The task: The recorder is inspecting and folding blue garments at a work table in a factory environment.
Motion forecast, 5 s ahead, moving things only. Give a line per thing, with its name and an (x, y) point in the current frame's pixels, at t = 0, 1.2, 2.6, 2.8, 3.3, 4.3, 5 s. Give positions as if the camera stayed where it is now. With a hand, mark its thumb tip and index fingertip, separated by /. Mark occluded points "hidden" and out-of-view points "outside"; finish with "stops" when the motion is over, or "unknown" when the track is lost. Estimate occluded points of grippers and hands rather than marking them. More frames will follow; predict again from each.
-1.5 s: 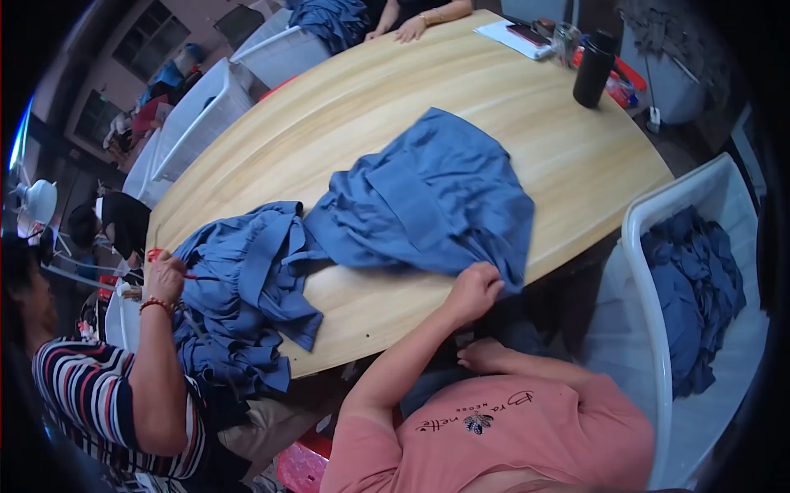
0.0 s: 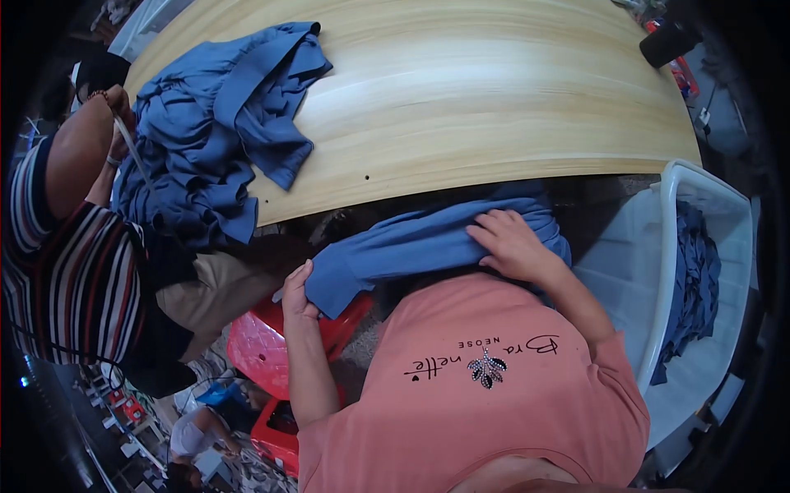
blue long-sleeved garment: (444, 237) (497, 230) (503, 232) (507, 231) (505, 231) (504, 234) (497, 235)
left hand: (311, 261)/(322, 260) (421, 255)/(416, 251) (451, 222)/(452, 217) (450, 227)/(454, 223) (440, 230)/(441, 228) stops
right hand: (485, 256)/(477, 231) (445, 229)/(446, 209) (456, 239)/(455, 237) (459, 236)/(458, 235) (453, 239)/(452, 239) (446, 234)/(448, 230) (445, 235)/(450, 234)

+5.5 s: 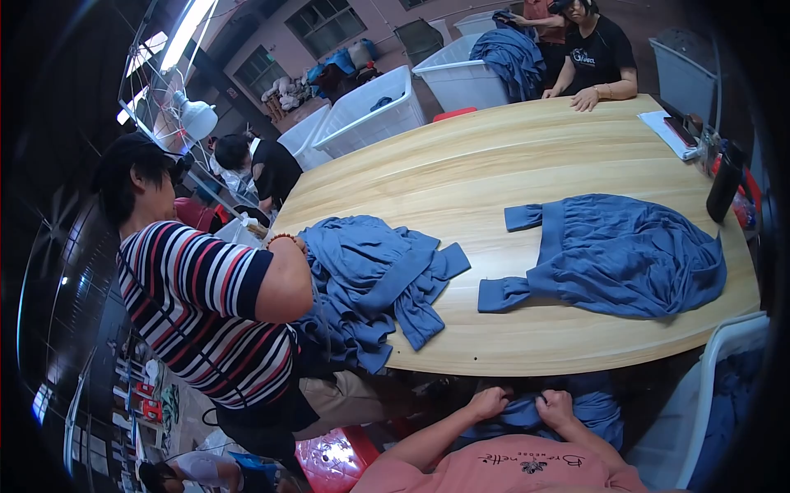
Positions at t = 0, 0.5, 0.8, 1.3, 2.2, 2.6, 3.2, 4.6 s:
blue long-sleeved garment: (543, 413) (544, 414) (567, 414) stops
right hand: (539, 399)/(545, 403) (534, 399)/(543, 406) (523, 412)/(524, 397) (519, 411)/(519, 408) (514, 420)/(516, 413) (517, 421)/(520, 417) (516, 414)/(512, 412) (518, 411)/(523, 408)

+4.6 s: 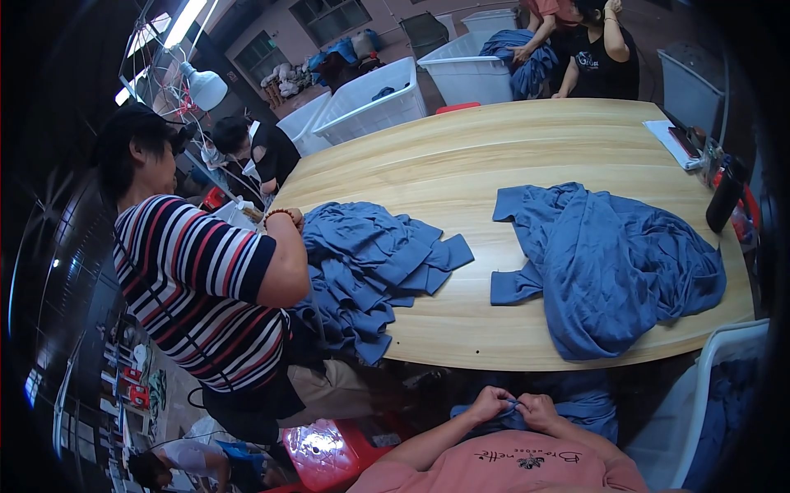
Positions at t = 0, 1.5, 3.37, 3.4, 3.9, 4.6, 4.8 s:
left hand: (510, 406)/(515, 402) (491, 400)/(491, 400) (491, 409)/(495, 409) (491, 410)/(495, 409) (491, 413)/(494, 409) (484, 411)/(485, 409) (448, 414)/(449, 411)
right hand: (515, 408)/(520, 405) (500, 422)/(497, 418) (497, 417)/(497, 411) (497, 416)/(496, 409) (497, 415)/(497, 409) (498, 412)/(499, 409) (531, 396)/(533, 384)

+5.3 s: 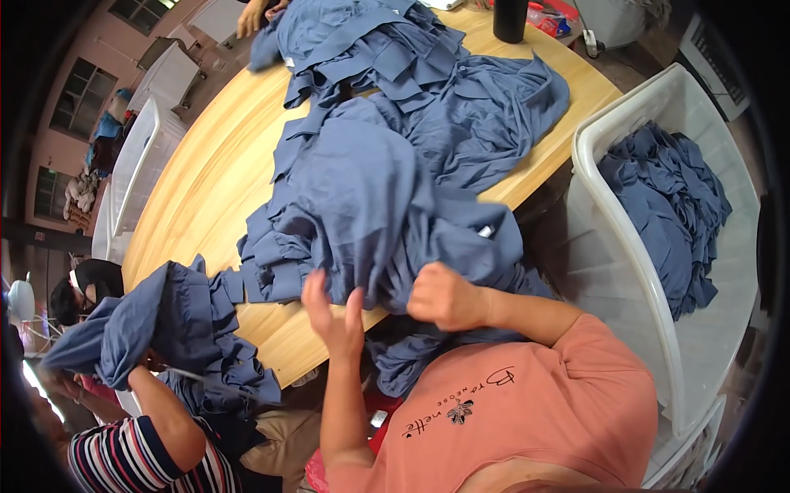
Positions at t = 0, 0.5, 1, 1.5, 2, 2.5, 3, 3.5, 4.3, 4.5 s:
blue long-sleeved garment: (377, 216) (445, 242) (480, 316) (485, 325) (453, 324) (444, 350) (448, 319) (435, 318) (440, 314) (441, 314)
left hand: (354, 290)/(328, 276) (486, 354)/(495, 335) (408, 315)/(411, 307) (354, 350)/(355, 353) (404, 387)/(378, 361) (319, 405)/(330, 401) (382, 380)/(377, 380) (413, 366)/(412, 371) (397, 352)/(392, 348) (392, 358)/(389, 358)
right hand: (427, 310)/(429, 304) (438, 215)/(440, 202) (436, 309)/(431, 293) (546, 242)/(546, 216) (475, 299)/(471, 292) (510, 269)/(511, 277) (496, 302)/(484, 289) (461, 301)/(450, 298) (408, 342)/(403, 340) (405, 346)/(392, 344)

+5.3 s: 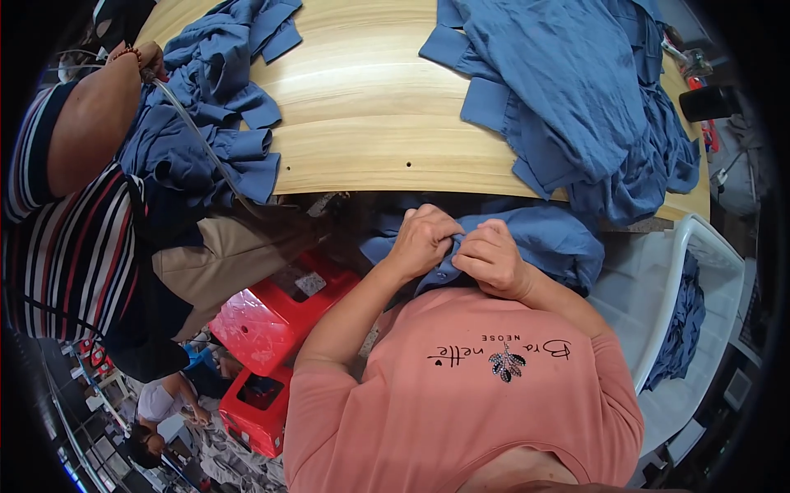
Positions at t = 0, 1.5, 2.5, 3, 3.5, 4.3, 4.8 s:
blue long-sleeved garment: (518, 240) (510, 240) (512, 240) (512, 244) (517, 241) (514, 237) (534, 243)
left hand: (451, 240)/(458, 231) (437, 259)/(438, 253) (449, 254)/(450, 252) (449, 250)/(451, 250) (445, 250)/(446, 243) (437, 233)/(438, 231) (421, 224)/(423, 220)
right hand: (470, 266)/(462, 261) (478, 253)/(473, 251) (462, 272)/(457, 265) (462, 269)/(459, 264) (460, 251)/(459, 250) (448, 240)/(459, 238) (467, 227)/(476, 229)

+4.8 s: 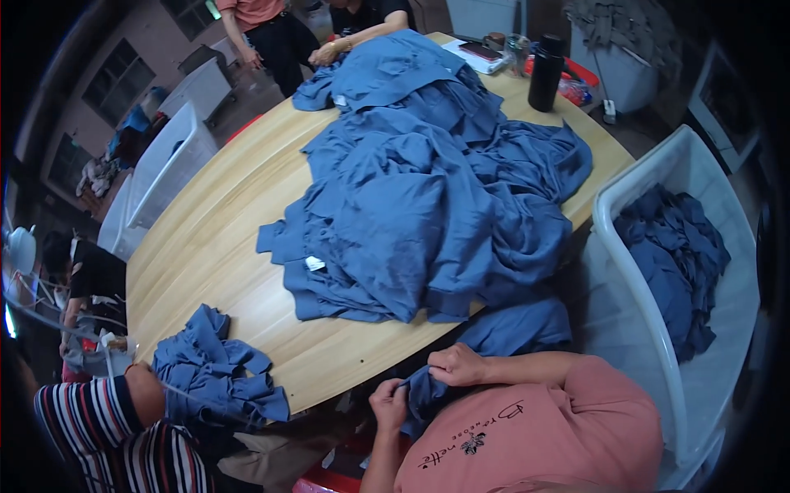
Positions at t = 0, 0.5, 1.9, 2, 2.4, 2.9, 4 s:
blue long-sleeved garment: (494, 343) (486, 345) (477, 350) (477, 350) (479, 347) (480, 349) (475, 352)
left hand: (404, 385)/(404, 382) (416, 385)/(414, 382) (419, 384)/(420, 380) (421, 386)/(421, 381) (423, 387)/(423, 383) (420, 386)/(418, 383) (417, 408)/(416, 409)
right hand: (432, 371)/(440, 368) (444, 370)/(435, 365) (429, 384)/(425, 383) (428, 381)/(424, 380) (434, 384)/(428, 381) (430, 376)/(434, 373) (426, 400)/(414, 398)

